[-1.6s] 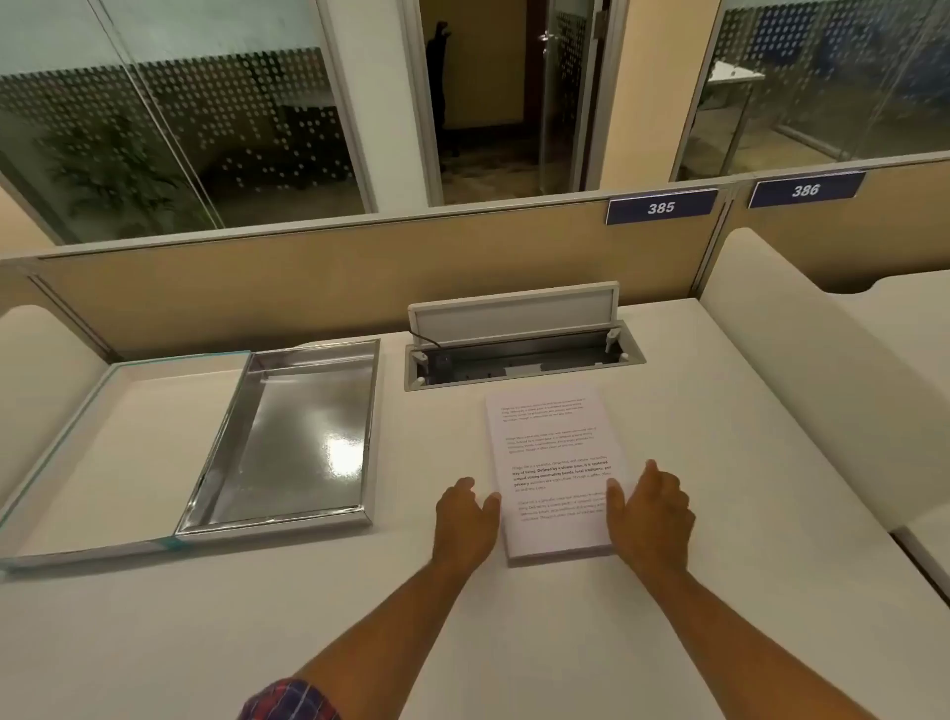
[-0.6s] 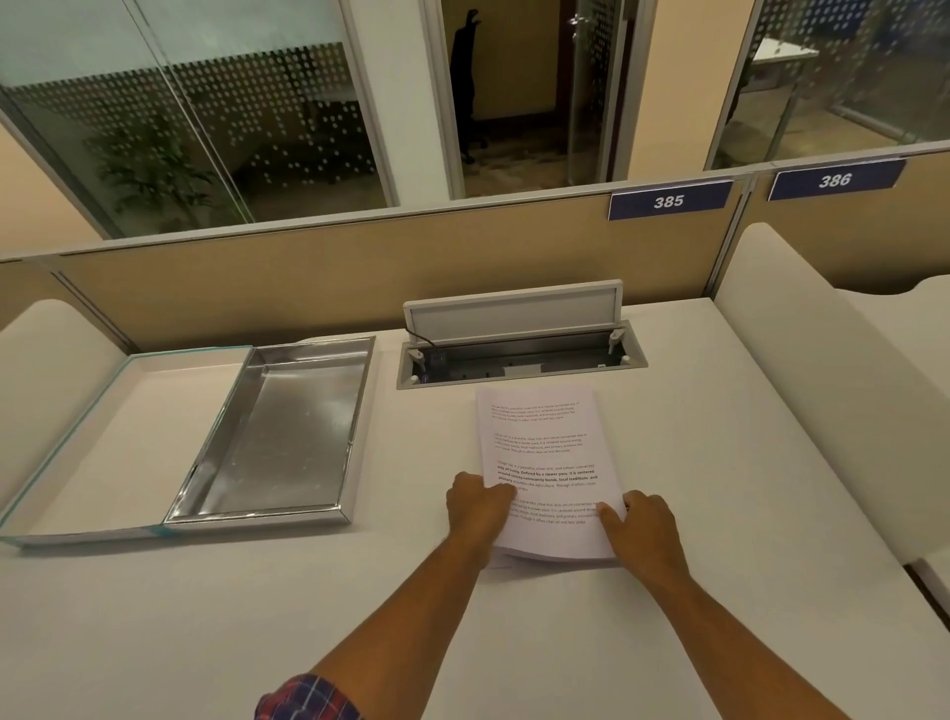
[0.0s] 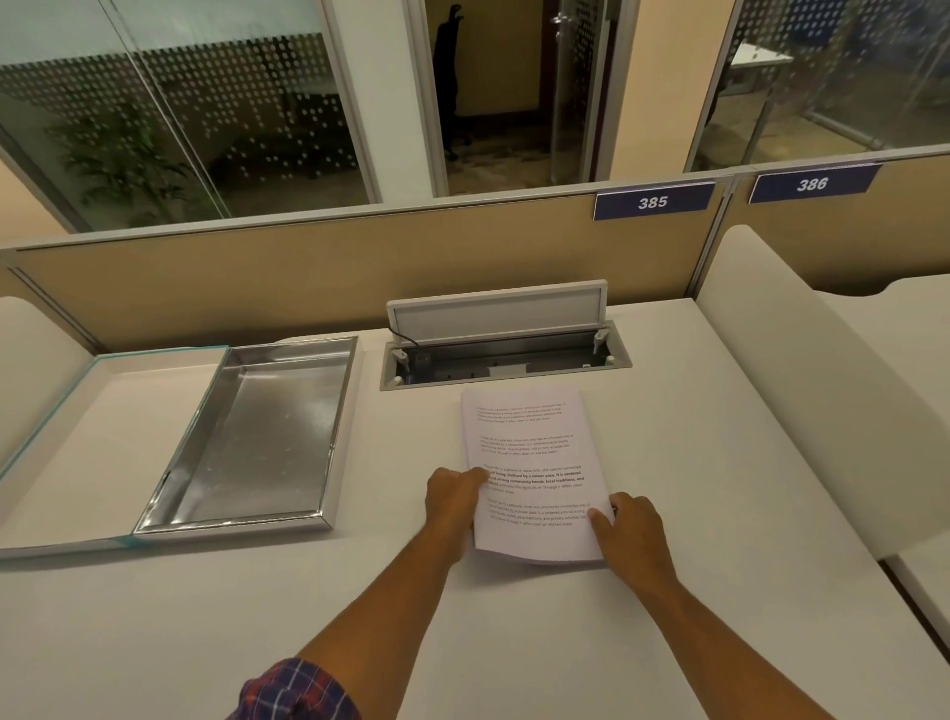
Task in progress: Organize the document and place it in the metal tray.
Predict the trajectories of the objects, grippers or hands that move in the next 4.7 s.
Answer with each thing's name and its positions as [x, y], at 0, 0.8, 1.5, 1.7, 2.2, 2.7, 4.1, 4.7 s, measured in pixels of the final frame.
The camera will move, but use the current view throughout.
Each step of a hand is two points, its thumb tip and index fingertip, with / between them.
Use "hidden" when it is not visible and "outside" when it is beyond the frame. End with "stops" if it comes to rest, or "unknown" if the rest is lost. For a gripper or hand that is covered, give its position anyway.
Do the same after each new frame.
stack of printed papers: [534, 474] [523, 466] [386, 473] [352, 488] [284, 519] [269, 532] [65, 426] [75, 402]
left hand: [482, 478]/[484, 484] [477, 458]/[470, 432] [351, 498]/[362, 464] [340, 514]/[351, 474] [323, 495]/[324, 459] [325, 509]/[319, 474] [189, 443]/[208, 438] [203, 432]/[221, 429]
right hand: [592, 509]/[607, 512] [597, 467]/[620, 472] [500, 478]/[494, 466] [482, 491]/[476, 474] [473, 501]/[475, 462] [484, 513]/[476, 494] [300, 419]/[303, 434] [302, 412]/[309, 423]

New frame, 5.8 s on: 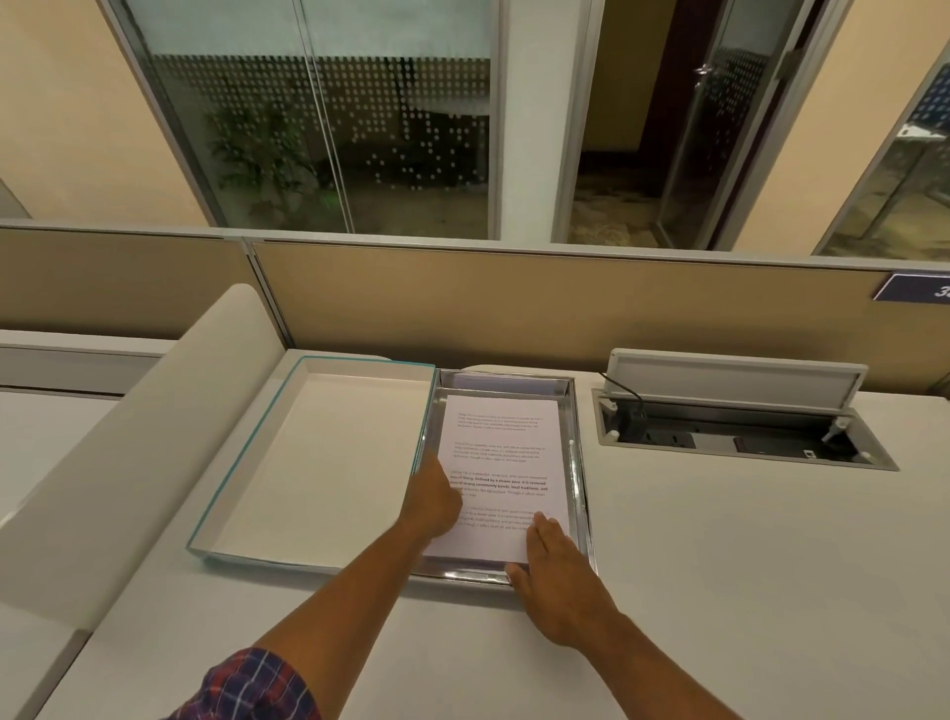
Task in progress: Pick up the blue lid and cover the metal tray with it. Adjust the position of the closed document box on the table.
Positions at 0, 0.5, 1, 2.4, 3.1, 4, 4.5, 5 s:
stack of printed papers: [497, 475] [483, 545] [483, 545] [483, 545] [483, 545] hidden hidden hidden
blue and white box lid: [327, 462] [327, 462] [331, 462] [453, 416] [480, 435] [503, 447] [498, 467] [500, 471]
left hand: [461, 483]/[453, 453] [344, 550]/[289, 533] [319, 565]/[288, 576] [441, 535]/[418, 476] [381, 483]/[387, 497] [412, 489]/[401, 486] [404, 518]/[391, 517] [406, 534]/[406, 557]
right hand: [510, 556]/[533, 518] [511, 566]/[533, 519] [511, 566]/[532, 521] [496, 373]/[500, 395] [557, 452]/[559, 460] [584, 487]/[582, 499] [585, 515]/[589, 530] [586, 531]/[590, 550]

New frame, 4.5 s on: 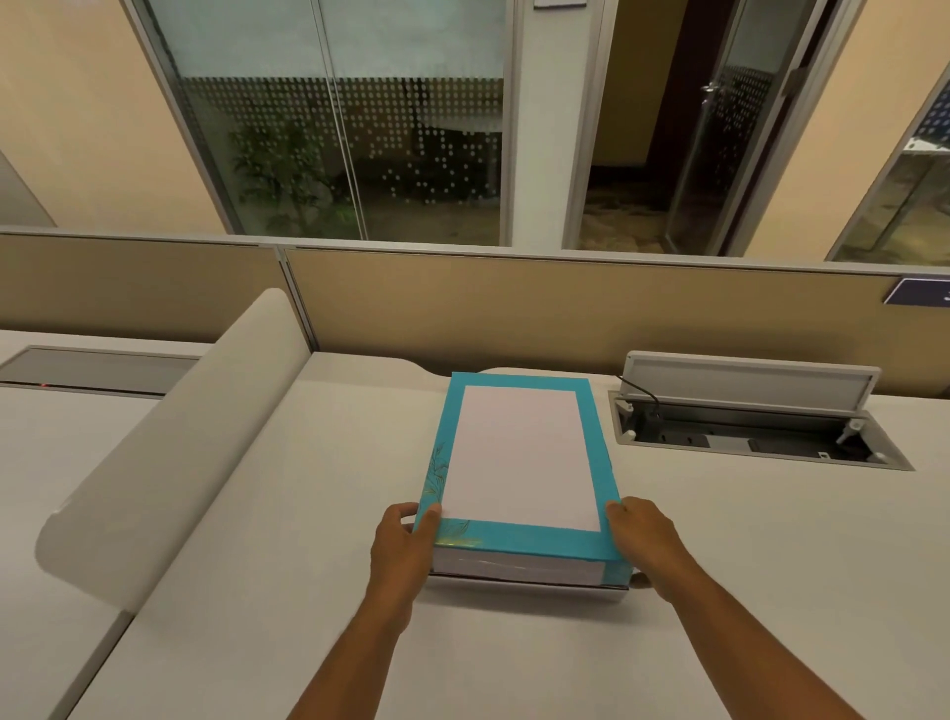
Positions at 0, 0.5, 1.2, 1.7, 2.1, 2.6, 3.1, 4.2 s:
left hand: [435, 506]/[421, 506] [436, 522]/[435, 544] [444, 528]/[427, 512] [476, 510]/[441, 475] [489, 482]/[460, 446] [484, 436]/[468, 414] [493, 498]/[465, 462] [485, 554]/[453, 476]
right hand: [607, 506]/[611, 521] [609, 520]/[612, 540] [603, 532]/[618, 539] [584, 537]/[606, 505] [566, 481]/[589, 447] [557, 453]/[580, 425] [563, 504]/[599, 467] [561, 510]/[604, 497]

